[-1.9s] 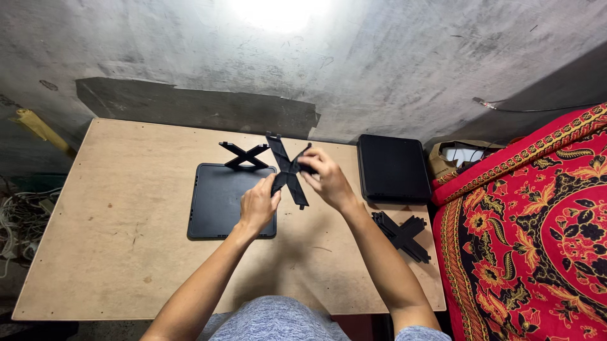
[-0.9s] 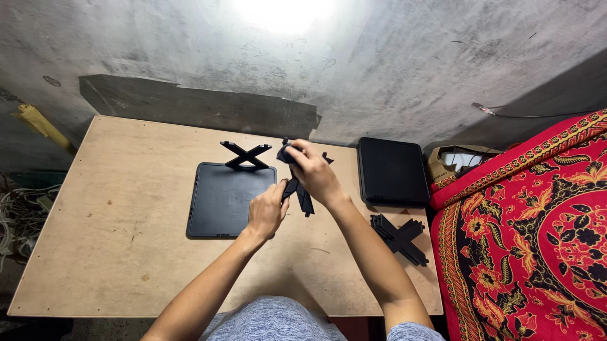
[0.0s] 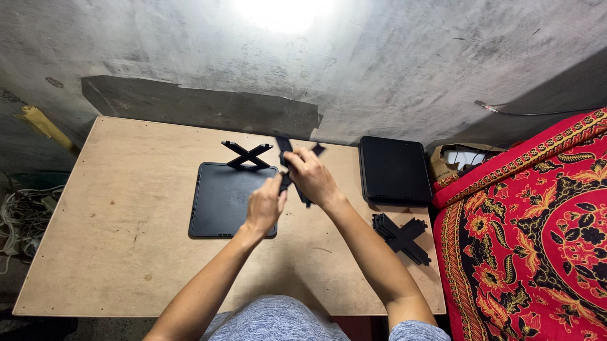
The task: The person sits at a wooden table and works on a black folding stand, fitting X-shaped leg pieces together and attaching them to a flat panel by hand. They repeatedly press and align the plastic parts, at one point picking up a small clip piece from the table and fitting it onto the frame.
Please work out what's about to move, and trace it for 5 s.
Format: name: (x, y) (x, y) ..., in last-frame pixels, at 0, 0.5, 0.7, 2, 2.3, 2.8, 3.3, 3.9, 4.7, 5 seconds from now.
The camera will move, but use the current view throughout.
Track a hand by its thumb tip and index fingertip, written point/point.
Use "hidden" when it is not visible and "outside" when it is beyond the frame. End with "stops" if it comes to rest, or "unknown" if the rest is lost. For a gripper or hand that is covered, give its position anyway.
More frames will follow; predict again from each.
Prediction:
black X-shaped plastic leg piece: (293, 170) (291, 167) (295, 172) (291, 171) (296, 175) (283, 162) (275, 155) (294, 169) (294, 171) (274, 156)
small dark wiping cloth: (287, 159) (301, 148) (285, 153) (299, 161) (286, 157) (304, 167) (293, 176) (285, 156) (288, 157) (297, 186)
left hand: (284, 188)/(282, 174) (283, 189)/(278, 169) (288, 191)/(284, 172) (282, 192)/(277, 171) (287, 191)/(282, 172) (277, 181)/(269, 161) (270, 176)/(261, 156) (285, 188)/(280, 167) (284, 189)/(280, 169) (268, 178)/(259, 157)
right hand: (289, 168)/(285, 154) (301, 156)/(299, 140) (290, 167)/(287, 150) (303, 172)/(296, 157) (292, 166)/(285, 157) (295, 175)/(299, 166) (289, 184)/(290, 174) (287, 163)/(285, 152) (289, 165)/(288, 153) (299, 192)/(294, 182)

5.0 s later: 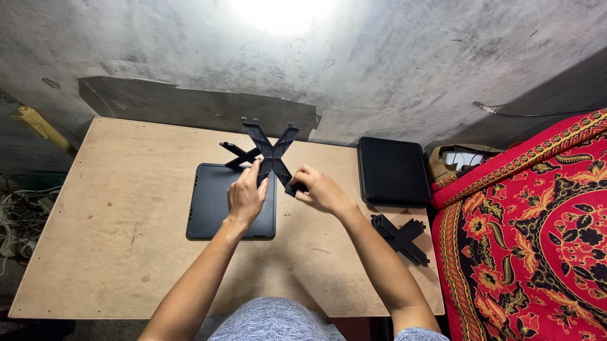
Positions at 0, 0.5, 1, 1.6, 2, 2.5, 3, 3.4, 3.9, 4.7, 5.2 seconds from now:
black X-shaped plastic leg piece: (272, 158) (280, 159) (290, 168) (282, 162) (279, 162) (291, 167) (275, 154) (297, 172) (276, 157) (275, 161) (285, 165)
small dark wiping cloth: (296, 188) (285, 169) (292, 145) (301, 169) (290, 177) (295, 145) (298, 186) (293, 144) (300, 186) (297, 191) (289, 162)
left hand: (267, 179)/(257, 159) (271, 181)/(265, 159) (280, 189)/(276, 167) (275, 182)/(269, 160) (271, 183)/(266, 163) (282, 187)/(278, 164) (270, 175)/(260, 152) (288, 192)/(286, 170) (271, 179)/(261, 157) (270, 181)/(261, 161) (280, 187)/(273, 167)
right hand: (297, 194)/(293, 184) (285, 175)/(283, 163) (292, 154)/(290, 140) (299, 175)/(295, 164) (290, 181)/(285, 167) (296, 153)/(294, 139) (302, 191)/(297, 181) (296, 152)/(294, 136) (301, 191)/(296, 181) (301, 196)/(293, 185) (286, 169)/(283, 155)

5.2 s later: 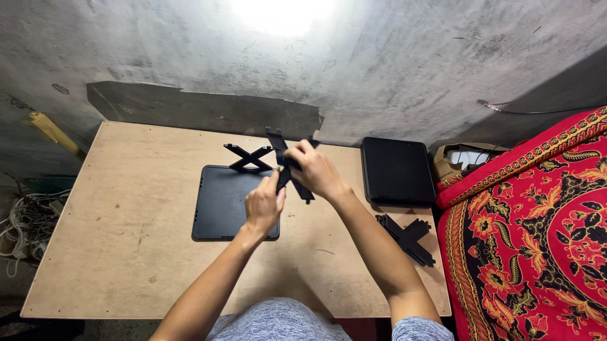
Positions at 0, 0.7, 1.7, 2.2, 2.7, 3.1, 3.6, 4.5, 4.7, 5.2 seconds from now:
black X-shaped plastic leg piece: (288, 166) (301, 176) (279, 163) (287, 166) (273, 153) (293, 167) (278, 158) (276, 155) (288, 163) (273, 155)
small dark wiping cloth: (292, 163) (293, 149) (289, 178) (300, 151) (297, 186) (302, 152) (299, 189) (302, 184) (302, 155) (297, 187)
left hand: (284, 188)/(277, 168) (293, 197)/(289, 174) (275, 184)/(264, 164) (282, 186)/(274, 166) (269, 175)/(258, 154) (287, 189)/(280, 167) (272, 180)/(262, 159) (271, 177)/(262, 155) (281, 184)/(275, 162) (268, 176)/(259, 155)
right hand: (289, 170)/(286, 156) (294, 157)/(293, 142) (291, 187)/(286, 174) (295, 158)/(296, 144) (303, 195)/(296, 183) (299, 161)/(299, 144) (301, 199)/(298, 186) (303, 191)/(300, 179) (301, 164)/(298, 147) (302, 196)/(295, 183)

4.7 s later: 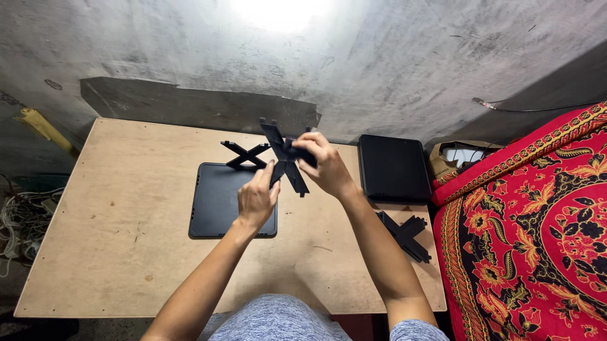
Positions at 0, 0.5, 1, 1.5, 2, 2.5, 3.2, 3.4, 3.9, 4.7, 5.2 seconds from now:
black X-shaped plastic leg piece: (285, 161) (270, 153) (294, 165) (273, 153) (279, 159) (272, 155) (283, 168) (280, 175) (287, 174) (288, 173) (273, 163)
small dark wiping cloth: (300, 152) (294, 185) (284, 144) (303, 175) (285, 171) (310, 160) (310, 171) (306, 174) (292, 156) (294, 154) (292, 181)
left hand: (278, 182)/(272, 160) (265, 174)/(256, 153) (284, 187)/(279, 165) (270, 175)/(259, 154) (273, 182)/(265, 161) (270, 179)/(258, 159) (250, 154)/(255, 155) (251, 159)/(257, 154) (263, 160)/(268, 154) (264, 160)/(269, 155) (246, 154)/(250, 150)
right hand: (299, 161)/(296, 145) (299, 194)/(292, 181) (288, 154)/(284, 138) (305, 182)/(300, 168) (283, 176)/(279, 163) (306, 162)/(302, 147) (299, 180)/(296, 165) (298, 183)/(293, 169) (293, 162)/(290, 147) (291, 158)/(291, 144) (289, 186)/(283, 173)

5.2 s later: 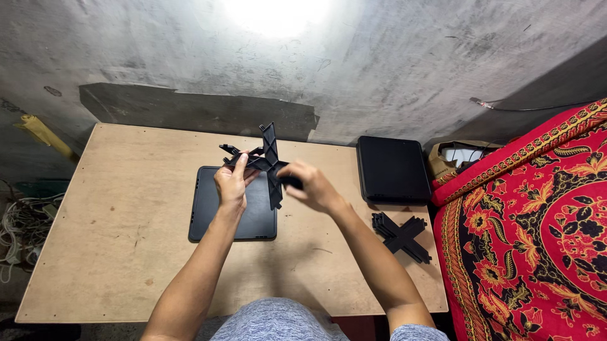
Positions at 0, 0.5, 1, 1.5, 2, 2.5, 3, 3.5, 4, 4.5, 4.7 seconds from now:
black X-shaped plastic leg piece: (271, 165) (273, 164) (286, 175) (268, 163) (284, 170) (276, 165) (271, 167) (284, 173) (267, 162) (268, 164) (263, 160)
small dark wiping cloth: (290, 182) (280, 183) (298, 144) (279, 201) (288, 157) (291, 170) (279, 191) (290, 146) (283, 187) (276, 183) (276, 199)
left hand: (244, 156)/(249, 152) (246, 155)/(251, 152) (260, 162)/(266, 158) (240, 155)/(244, 151) (256, 161)/(262, 156) (249, 156)/(254, 151) (245, 159)/(249, 155) (259, 163)/(263, 157) (239, 157)/(243, 152) (241, 156)/(245, 151) (235, 155)/(239, 150)
right hand: (287, 187)/(281, 175) (279, 189)/(275, 173) (296, 150)/(297, 134) (282, 210)/(273, 197) (288, 160)/(286, 147) (286, 175)/(286, 164) (278, 197)/(275, 183) (288, 151)/(288, 135) (278, 192)/(276, 179) (275, 189)/(275, 174) (276, 210)/(272, 197)

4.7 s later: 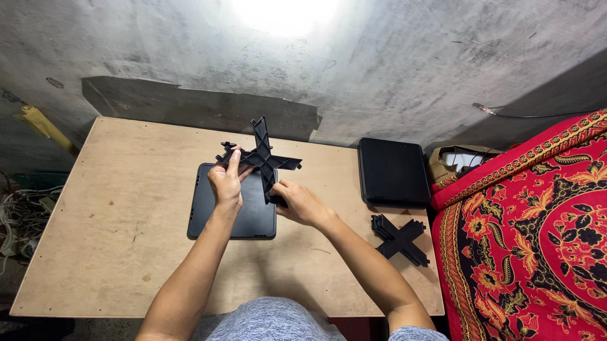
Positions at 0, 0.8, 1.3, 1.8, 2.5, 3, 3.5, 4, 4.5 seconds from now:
black X-shaped plastic leg piece: (265, 159) (263, 157) (291, 176) (272, 163) (269, 160) (291, 176) (271, 159) (280, 165) (283, 168)
small dark wiping cloth: (276, 199) (278, 195) (295, 149) (286, 188) (281, 198) (301, 141) (287, 188) (287, 168) (304, 154)
left hand: (236, 153)/(240, 148) (234, 151)/(238, 145) (266, 164)/(271, 159) (244, 155)/(249, 150) (240, 151)/(245, 147) (266, 163)/(272, 159) (242, 151)/(247, 147) (254, 156)/(259, 151) (256, 160)/(261, 154)
right hand: (276, 209)/(272, 196) (278, 206)/(273, 192) (290, 153)/(290, 140) (281, 194)/(279, 181) (285, 205)/(277, 193) (296, 147)/(298, 132) (287, 194)/(278, 181) (284, 171)/(284, 159) (297, 156)/(297, 144)

